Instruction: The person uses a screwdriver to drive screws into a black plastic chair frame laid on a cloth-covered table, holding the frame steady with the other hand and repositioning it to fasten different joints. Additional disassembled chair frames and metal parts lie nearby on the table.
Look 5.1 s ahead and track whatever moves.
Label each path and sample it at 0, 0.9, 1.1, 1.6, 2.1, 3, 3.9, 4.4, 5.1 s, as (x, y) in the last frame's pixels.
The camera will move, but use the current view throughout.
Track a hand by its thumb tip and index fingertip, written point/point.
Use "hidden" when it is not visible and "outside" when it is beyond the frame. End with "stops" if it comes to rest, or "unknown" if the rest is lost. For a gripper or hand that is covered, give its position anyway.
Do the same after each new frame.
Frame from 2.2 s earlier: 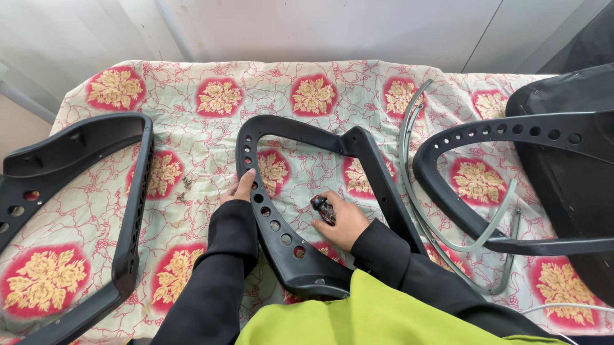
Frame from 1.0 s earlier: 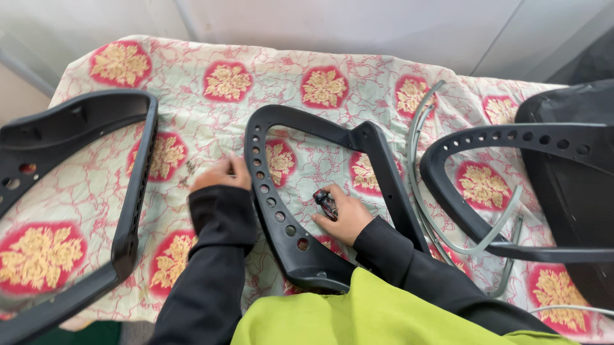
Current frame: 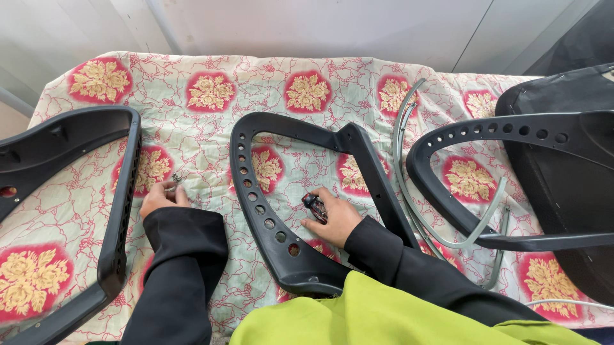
screwdriver with black and red handle: (318, 210) (317, 209) (319, 209) (321, 209) (316, 190) (319, 202) (342, 211) (397, 199) (398, 150)
small metal screw: hidden hidden hidden (196, 194) (273, 194) (286, 208) hidden hidden hidden
left hand: (180, 188)/(172, 185) (180, 183)/(175, 185) (186, 185)/(177, 188) (206, 189)/(202, 197) (264, 188)/(262, 188) (281, 213)/(280, 208) (251, 181)/(217, 174) (249, 178)/(242, 173) (273, 238)/(268, 224)
right hand: (304, 223)/(313, 194) (305, 225)/(313, 195) (305, 224)/(313, 195) (310, 219)/(314, 200) (290, 199)/(294, 198) (293, 209)/(294, 210) (314, 205)/(318, 197) (366, 195)/(389, 163) (379, 168)/(393, 153)

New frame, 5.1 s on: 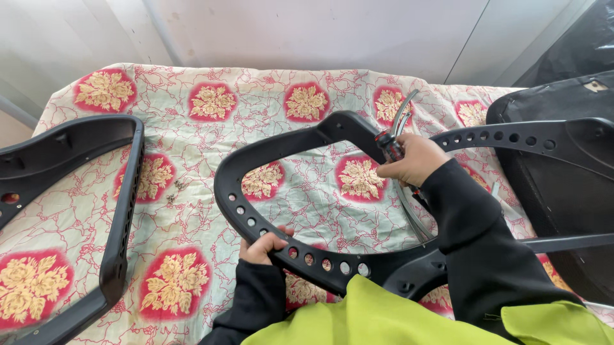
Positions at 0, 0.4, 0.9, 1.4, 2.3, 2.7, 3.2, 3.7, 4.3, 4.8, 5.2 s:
black plastic chair armrest frame: (328, 209) (327, 216) (332, 219) (333, 217) (329, 219) (330, 220) (335, 223) (346, 227) (347, 223) (348, 218) (350, 218)
screwdriver with black and red handle: (395, 155) (398, 166) (389, 173) (352, 191) (360, 214) (395, 192) (410, 173) (412, 158) (318, 195) (291, 205) (298, 211)
left hand: (276, 242)/(270, 229) (210, 212)/(230, 205) (223, 208)/(232, 204) (221, 209)/(229, 202) (196, 201)/(226, 193) (203, 207)/(231, 187) (201, 246)/(224, 215) (233, 210)/(250, 218) (252, 214)/(267, 212) stops
right hand: (378, 172)/(391, 159) (380, 185)/(393, 181) (378, 190)/(393, 180) (335, 210)/(338, 205) (347, 235)/(345, 214) (390, 218)/(401, 184) (396, 193)/(415, 182) (403, 177)/(419, 168) (309, 217)/(309, 188) (264, 209)/(274, 199) (270, 209)/(283, 202)

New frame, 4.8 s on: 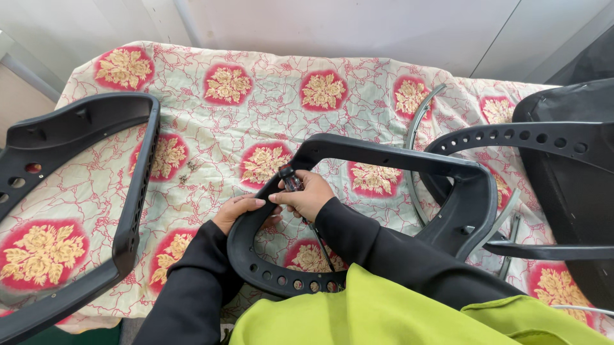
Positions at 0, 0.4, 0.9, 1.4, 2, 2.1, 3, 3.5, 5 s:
screwdriver with black and red handle: (299, 196) (305, 202) (306, 203) (305, 193) (299, 190) (299, 188) (317, 162) (325, 172) (304, 182)
right hand: (272, 198)/(282, 189) (278, 198)/(291, 192) (278, 201)/(294, 196) (279, 201)/(294, 196) (280, 201)/(285, 200) (281, 201)/(287, 201) (306, 160)/(338, 94) (332, 165)/(364, 120) (301, 193)/(312, 157)

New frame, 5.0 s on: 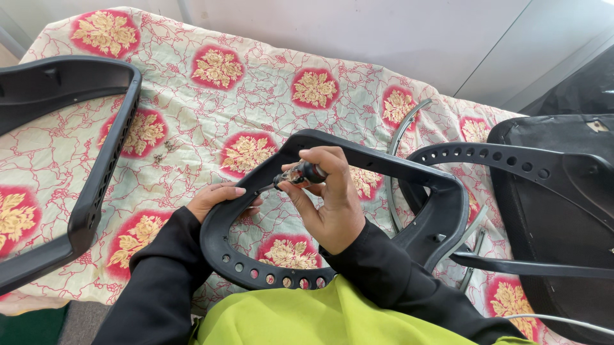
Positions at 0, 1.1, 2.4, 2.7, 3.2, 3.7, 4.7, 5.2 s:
screwdriver with black and red handle: (291, 177) (270, 187) (273, 167) (269, 166) (258, 173) (251, 175) (247, 177) (246, 176)
small metal screw: (257, 193) hidden hidden (262, 202) (261, 205) hidden hidden hidden
left hand: (238, 189)/(254, 189) (241, 192)/(255, 191) (243, 195)/(254, 195) (244, 190)/(254, 200) (244, 192)/(255, 202) (244, 192)/(258, 196) stops
right hand: (286, 188)/(303, 153) (277, 202)/(265, 165) (260, 164)/(256, 130) (269, 154)/(261, 108) (274, 164)/(254, 123) (252, 178)/(238, 151) (243, 170)/(221, 136) (248, 170)/(225, 133)

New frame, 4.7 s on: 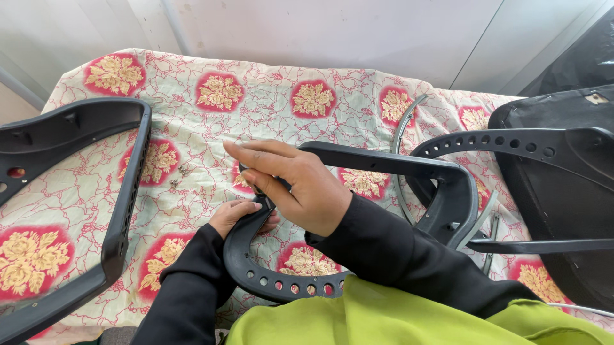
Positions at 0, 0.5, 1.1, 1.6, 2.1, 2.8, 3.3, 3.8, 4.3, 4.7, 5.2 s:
screwdriver with black and red handle: (253, 182) (252, 182) (257, 184) (262, 179) (260, 180) (270, 172) (268, 176) (275, 176) (261, 184) (265, 172) (269, 170)
left hand: (256, 203)/(269, 206) (255, 203)/(267, 204) (258, 210)/(252, 190) (259, 210)/(256, 192) (258, 209)/(257, 191) (258, 210)/(256, 187) (256, 207)/(257, 187) (255, 208)/(258, 189) stops
right hand: (250, 177)/(226, 148) (254, 176)/(229, 145) (255, 177)/(232, 148) (264, 169)/(242, 136) (259, 177)/(240, 142) (273, 160)/(254, 121) (255, 178)/(244, 141) (263, 178)/(256, 144) (254, 188)/(235, 165) (263, 166)/(245, 125) (252, 182)/(246, 144)

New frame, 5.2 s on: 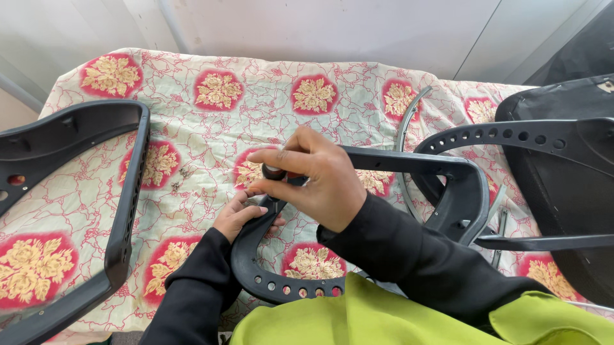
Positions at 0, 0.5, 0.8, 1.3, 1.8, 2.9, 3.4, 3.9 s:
screwdriver with black and red handle: (274, 178) (265, 179) (270, 169) (261, 171) (331, 166) (348, 217) (338, 210) (329, 212)
left hand: (261, 210)/(265, 192) (260, 208)/(265, 189) (260, 209)/(265, 189) (257, 208)/(263, 187) (258, 210)/(263, 190) (298, 182)/(294, 193) (294, 191)/(298, 190) (294, 181)/(297, 185)
right hand: (257, 191)/(249, 152) (268, 191)/(250, 166) (262, 179)/(253, 149) (268, 178)/(248, 146) (323, 163)/(364, 116) (340, 229)/(340, 209) (318, 171)/(319, 178) (309, 172)/(319, 176)

